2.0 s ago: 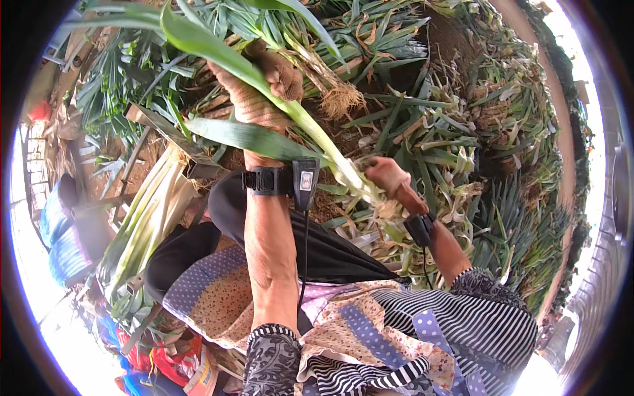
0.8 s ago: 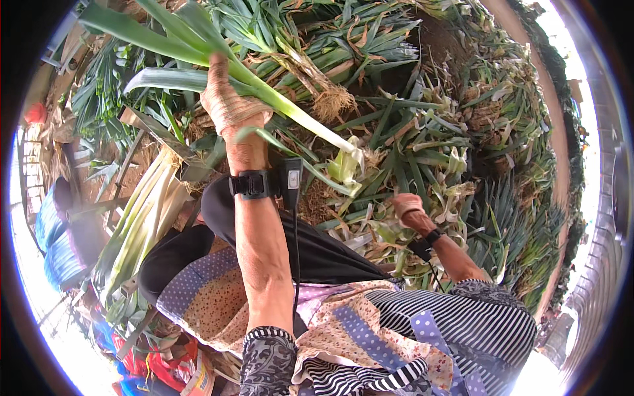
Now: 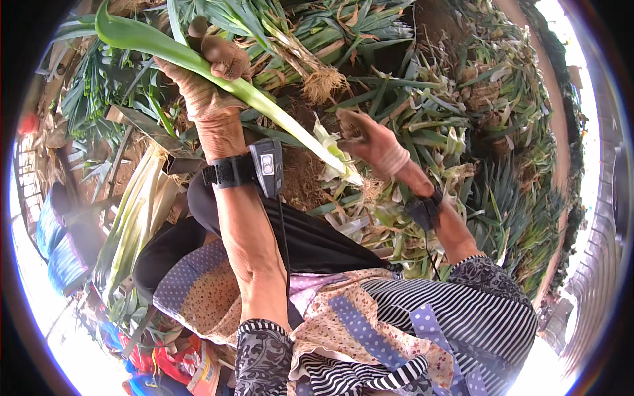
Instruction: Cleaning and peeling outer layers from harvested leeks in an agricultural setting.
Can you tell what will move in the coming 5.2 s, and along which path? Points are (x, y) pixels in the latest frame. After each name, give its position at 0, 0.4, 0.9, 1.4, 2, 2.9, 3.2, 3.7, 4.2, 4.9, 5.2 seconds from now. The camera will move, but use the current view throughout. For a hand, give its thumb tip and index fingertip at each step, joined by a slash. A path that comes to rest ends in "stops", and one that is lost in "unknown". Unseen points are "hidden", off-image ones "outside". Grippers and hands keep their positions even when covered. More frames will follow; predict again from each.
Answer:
leek with curved green leaves: (243, 91) (234, 93) (235, 88) (233, 94) (238, 84) (279, 105) (256, 93) (250, 85) (226, 84) (230, 78) (230, 83)
left hand: (145, 66)/(205, 22) (135, 69)/(199, 23) (149, 61)/(208, 26) (136, 65)/(193, 30) (143, 69)/(199, 32) (231, 55)/(249, 65) (186, 54)/(207, 63) (185, 62)/(208, 65) (169, 65)/(209, 57) (178, 52)/(220, 42) (184, 49)/(210, 41)
right hand: (342, 149)/(342, 116) (367, 182)/(370, 181) (319, 163)/(320, 143) (375, 168)/(380, 151) (316, 166)/(322, 151) (406, 226)/(398, 212) (462, 219)/(464, 211) (342, 107)/(365, 85) (312, 80)/(323, 76) (327, 91)/(329, 79) (305, 132)/(308, 119)

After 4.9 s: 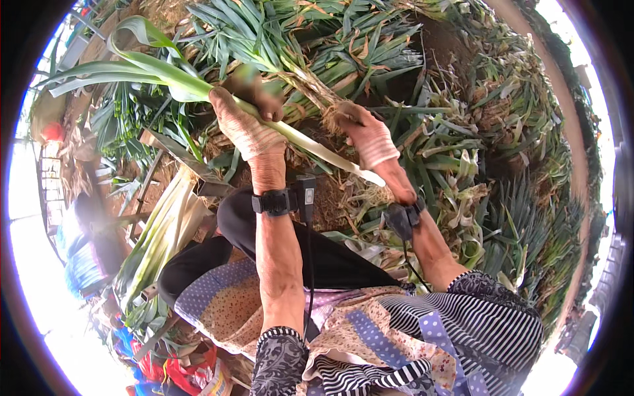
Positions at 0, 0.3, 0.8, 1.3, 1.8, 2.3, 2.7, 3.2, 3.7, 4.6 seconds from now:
leek with curved green leaves: (253, 114) (253, 118) (245, 123) (245, 118) (254, 126) (260, 133) (242, 122) (235, 122) (237, 127) (237, 127)
left hand: (208, 91)/(242, 82) (213, 89)/(235, 81) (201, 93)/(223, 77) (199, 97)/(234, 72) (207, 86)/(233, 74) (216, 81)/(230, 75) (196, 93)/(216, 75) (185, 113)/(217, 80) (177, 114)/(212, 81) (170, 124)/(209, 76)
right hand: (340, 123)/(341, 111) (320, 161)/(323, 149) (338, 163)/(348, 138) (312, 173)/(315, 135) (356, 154)/(360, 132) (401, 185)/(405, 170) (408, 192)/(419, 176) (312, 132)/(320, 116) (321, 149)/(329, 134) (332, 169)/(330, 157)

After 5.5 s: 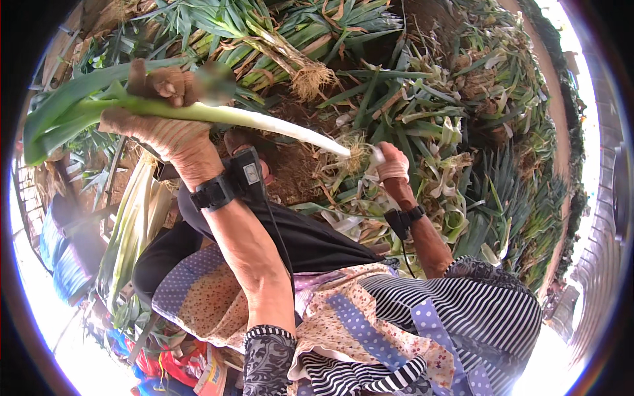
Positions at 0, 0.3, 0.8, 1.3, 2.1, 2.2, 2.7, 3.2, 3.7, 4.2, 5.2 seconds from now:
leek with curved green leaves: (203, 113) (205, 112) (198, 85) (179, 117) (143, 372) outside outside hidden hidden hidden hidden
slender leek with long leaves: hidden hidden hidden hidden hidden hidden hidden (255, 28) (256, 23) (257, 1) (313, 43)
left hand: (97, 140)/(143, 59) (101, 135)/(148, 60) (141, 90)/(196, 56) (106, 141)/(137, 102) outside outside outside (121, 295)/(120, 287) (225, 74)/(240, 77) (226, 57)/(242, 56) (300, 57)/(317, 71)
right hand: (372, 151)/(377, 149) (394, 158)/(401, 149) (292, 140)/(298, 121) (412, 196)/(419, 191) (381, 177)/(389, 167) (369, 167)/(375, 157) (337, 164)/(338, 154) (346, 163)/(351, 161) (312, 77)/(320, 67) (325, 41)/(328, 41) (422, 170)/(436, 153)

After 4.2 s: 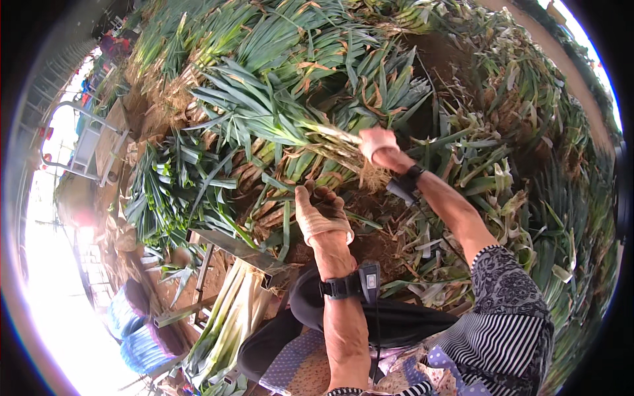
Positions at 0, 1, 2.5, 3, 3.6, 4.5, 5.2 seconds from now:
slender leek with long leaves: (297, 123) (375, 185) (348, 195) (304, 222) (310, 237) (354, 248) (306, 248)
left hand: (296, 189)/(309, 185) (355, 172)/(372, 180) (323, 181)/(331, 171) (219, 238)/(257, 218) (226, 225)/(265, 219) (259, 215)/(295, 214) (210, 213)/(236, 215)
right hand: (365, 141)/(367, 139) (476, 241)/(482, 226) (377, 204)/(374, 186) (471, 222)/(476, 211) (389, 260)/(381, 244) (469, 254)/(476, 253) (425, 279)/(422, 270)

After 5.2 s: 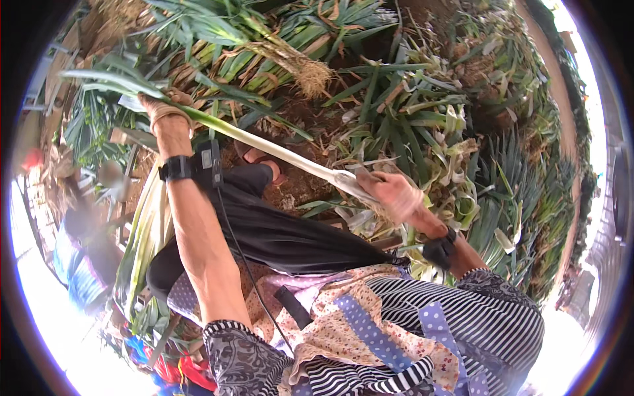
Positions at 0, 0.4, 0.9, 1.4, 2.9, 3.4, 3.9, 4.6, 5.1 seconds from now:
slender leek with long leaves: (223, 127) (222, 131) (245, 91) (250, 96) (234, 94) (85, 259) (193, 389) hidden hidden
left hand: (136, 93)/(161, 93) (137, 123)/(157, 120) (187, 61)/(211, 65) (148, 86)/(198, 76) (224, 66)/(236, 80) unknown
right hand: (358, 189)/(355, 181) (429, 234)/(427, 226) (327, 128)/(339, 93) (380, 172)/(382, 169) (345, 181)/(354, 166) (408, 153)/(414, 146) (370, 159)/(372, 156) (341, 130)/(347, 128) (310, 59)/(317, 61)

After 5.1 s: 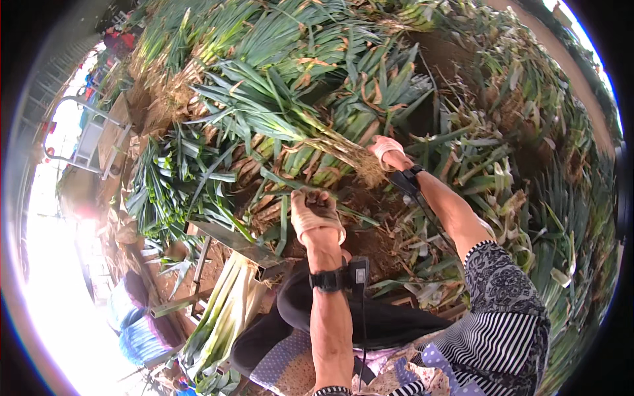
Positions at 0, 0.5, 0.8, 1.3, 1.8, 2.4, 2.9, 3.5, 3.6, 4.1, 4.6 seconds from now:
leek with fanned green leaves: (302, 117) (301, 107) (319, 113) (377, 176) (389, 161) (363, 166) (285, 205) (293, 210) (293, 208) (307, 230) (324, 244)
left hand: (294, 189)/(303, 190) (281, 183)/(292, 180) (304, 167)/(317, 169) (350, 165)/(362, 173) (431, 211)/(430, 219) (343, 144)/(357, 139) (217, 188)/(252, 178) (208, 194)/(249, 186) (210, 194)/(248, 185) (231, 177)/(252, 178) (236, 177)/(255, 183)
right hand: (368, 146)/(374, 146) (361, 151)/(366, 153) (394, 156)/(405, 148) (447, 243)/(461, 232) (450, 217)/(459, 207) (441, 234)/(451, 205) (428, 208)/(428, 206) (452, 245)/(464, 217) (425, 248)/(436, 212) (412, 266)/(424, 252) (461, 301)/(472, 299)

